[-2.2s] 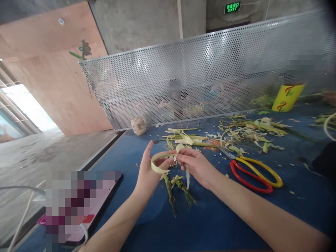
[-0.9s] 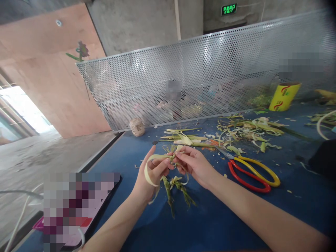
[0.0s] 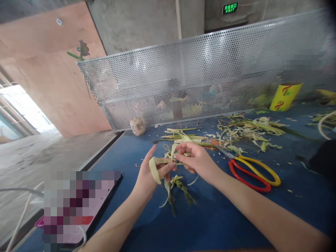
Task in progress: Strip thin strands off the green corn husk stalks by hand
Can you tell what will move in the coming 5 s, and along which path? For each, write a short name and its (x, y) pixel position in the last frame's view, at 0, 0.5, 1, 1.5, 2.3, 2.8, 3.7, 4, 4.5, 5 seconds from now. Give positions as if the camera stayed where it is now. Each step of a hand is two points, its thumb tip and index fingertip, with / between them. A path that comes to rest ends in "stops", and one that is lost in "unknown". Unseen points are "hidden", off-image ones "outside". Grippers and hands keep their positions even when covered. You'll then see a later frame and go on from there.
pale green husk strip bunch: (171, 162) (168, 161) (167, 161) (164, 160) (172, 165) (167, 163) stops
left hand: (177, 164)/(155, 145) (168, 157)/(156, 148) (167, 159)/(150, 144) (166, 157)/(149, 145) (179, 166)/(163, 147) (172, 164)/(155, 144) (170, 158)/(150, 144) (169, 158)/(151, 141) (168, 158)/(153, 141) (167, 156)/(153, 139)
right hand: (175, 155)/(177, 152) (175, 159)/(177, 155) (168, 172)/(169, 174) (167, 171)/(169, 175) (176, 154)/(181, 157) (171, 167)/(169, 159) (173, 161)/(174, 158) (172, 162)/(171, 156) (169, 170)/(171, 171) (169, 170)/(174, 172)

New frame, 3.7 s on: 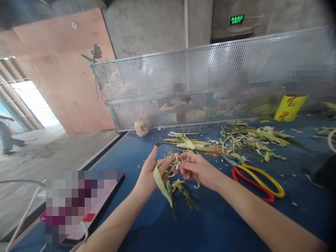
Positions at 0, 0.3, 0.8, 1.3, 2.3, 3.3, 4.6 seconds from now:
left hand: (174, 161)/(155, 146) (174, 160)/(156, 143) (173, 160)/(158, 143) (172, 158)/(158, 141) (174, 161)/(159, 140) (178, 165)/(167, 149) (178, 165)/(170, 151)
right hand: (177, 163)/(178, 161) (176, 165)/(175, 159) (173, 172)/(175, 174) (173, 172)/(177, 175) (176, 164)/(177, 171) (176, 160)/(178, 168) (180, 167)/(175, 159)

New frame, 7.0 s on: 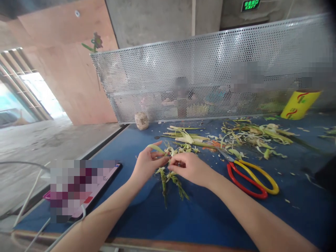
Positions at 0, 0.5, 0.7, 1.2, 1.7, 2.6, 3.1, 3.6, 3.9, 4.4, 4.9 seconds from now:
pale green husk strip bunch: (166, 158) (169, 153) (166, 151) (168, 157) (170, 157) (171, 158) (166, 164) (170, 161) (171, 160) (171, 160) (171, 164)
left hand: (172, 157)/(162, 143) (170, 154)/(165, 141) (172, 158)/(164, 141) (173, 159)/(167, 147) (173, 159)/(169, 148) (172, 165)/(173, 159) (174, 167)/(171, 164) (171, 171)/(174, 164) (169, 159)/(175, 159) (175, 160)/(175, 155) (178, 169)/(176, 165)
right hand: (171, 167)/(171, 171) (175, 153)/(168, 151) (173, 153)/(166, 154) (172, 165)/(169, 155) (173, 155)/(173, 162) (179, 155)/(180, 152) (173, 163)/(169, 163) (175, 160)/(175, 158) (176, 158)/(176, 154) (176, 158)/(175, 153) (174, 164)/(172, 157)

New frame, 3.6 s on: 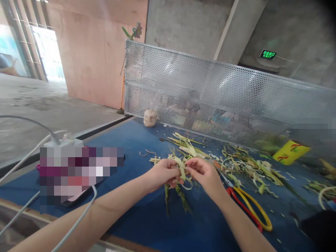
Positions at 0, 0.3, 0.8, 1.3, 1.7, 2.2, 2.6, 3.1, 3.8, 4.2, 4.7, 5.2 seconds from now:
pale green husk strip bunch: (181, 168) (183, 167) (183, 167) (183, 171) (183, 171) (182, 171) (185, 175) (185, 178) (192, 183) (186, 177) stops
left hand: (181, 178)/(186, 173) (183, 166)/(188, 168) (189, 169)/(185, 163) (190, 178)/(186, 173) (191, 180)/(189, 168) (191, 176)/(188, 172) (195, 186)/(191, 182) (195, 181)/(196, 183) (197, 189)/(188, 199) (193, 183)/(190, 185) (189, 178)/(188, 178) (187, 176)/(187, 176)
right hand: (187, 168)/(186, 166) (189, 166)/(188, 162) (190, 167)/(187, 161) (186, 172)/(184, 164) (186, 170)/(187, 163) (188, 169)/(189, 168) (188, 171)/(183, 164) (188, 171)/(178, 163) (196, 167)/(194, 158) (190, 176)/(189, 170) (195, 173)/(192, 173) (197, 170)/(195, 169)

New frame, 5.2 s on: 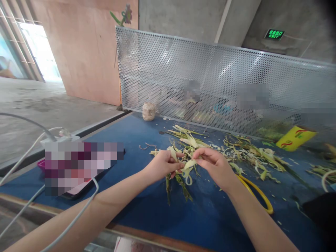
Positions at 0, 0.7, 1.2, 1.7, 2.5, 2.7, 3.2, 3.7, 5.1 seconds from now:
pale green husk strip bunch: (186, 167) (184, 165) (181, 167) (180, 155) (183, 153) (181, 153) (170, 153) (186, 158) (182, 156)
left hand: (186, 166)/(186, 166) (187, 160)/(187, 162) (187, 163)/(186, 169) (187, 156)/(186, 157) (186, 159)/(183, 148) (183, 154)/(179, 145) (171, 143)/(167, 137) (190, 160)/(182, 143) (188, 158)/(180, 139)
right hand: (195, 159)/(194, 159) (192, 161)/(188, 162) (187, 167)/(186, 168) (189, 169)/(179, 168) (185, 168)/(182, 168) (180, 174)/(178, 173) (172, 197)/(170, 198) (191, 150)/(188, 165) (186, 160)/(186, 153)

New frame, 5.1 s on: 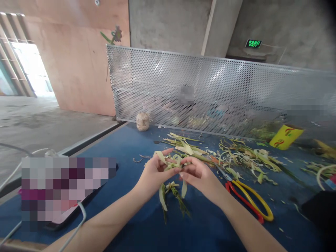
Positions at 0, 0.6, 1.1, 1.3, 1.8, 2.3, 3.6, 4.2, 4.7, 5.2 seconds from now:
pale green husk strip bunch: (177, 168) (178, 170) (178, 164) (179, 167) (178, 166) (180, 166) (182, 165) (183, 172) (185, 173) (177, 164)
left hand: (182, 170)/(174, 149) (180, 162)/(179, 154) (181, 166)/(179, 151) (182, 165)/(175, 148) (177, 166)/(173, 146) (173, 158)/(154, 137) (182, 169)/(164, 142) (188, 177)/(172, 146) (190, 177)/(173, 148) (181, 168)/(165, 143)
right hand: (180, 172)/(181, 164) (181, 171)/(174, 171) (180, 171)/(178, 153) (179, 171)/(176, 159) (178, 170)/(179, 175) (182, 165)/(180, 169) (185, 162)/(181, 155) (184, 165)/(183, 162) (189, 157)/(187, 159) (184, 169)/(185, 179)

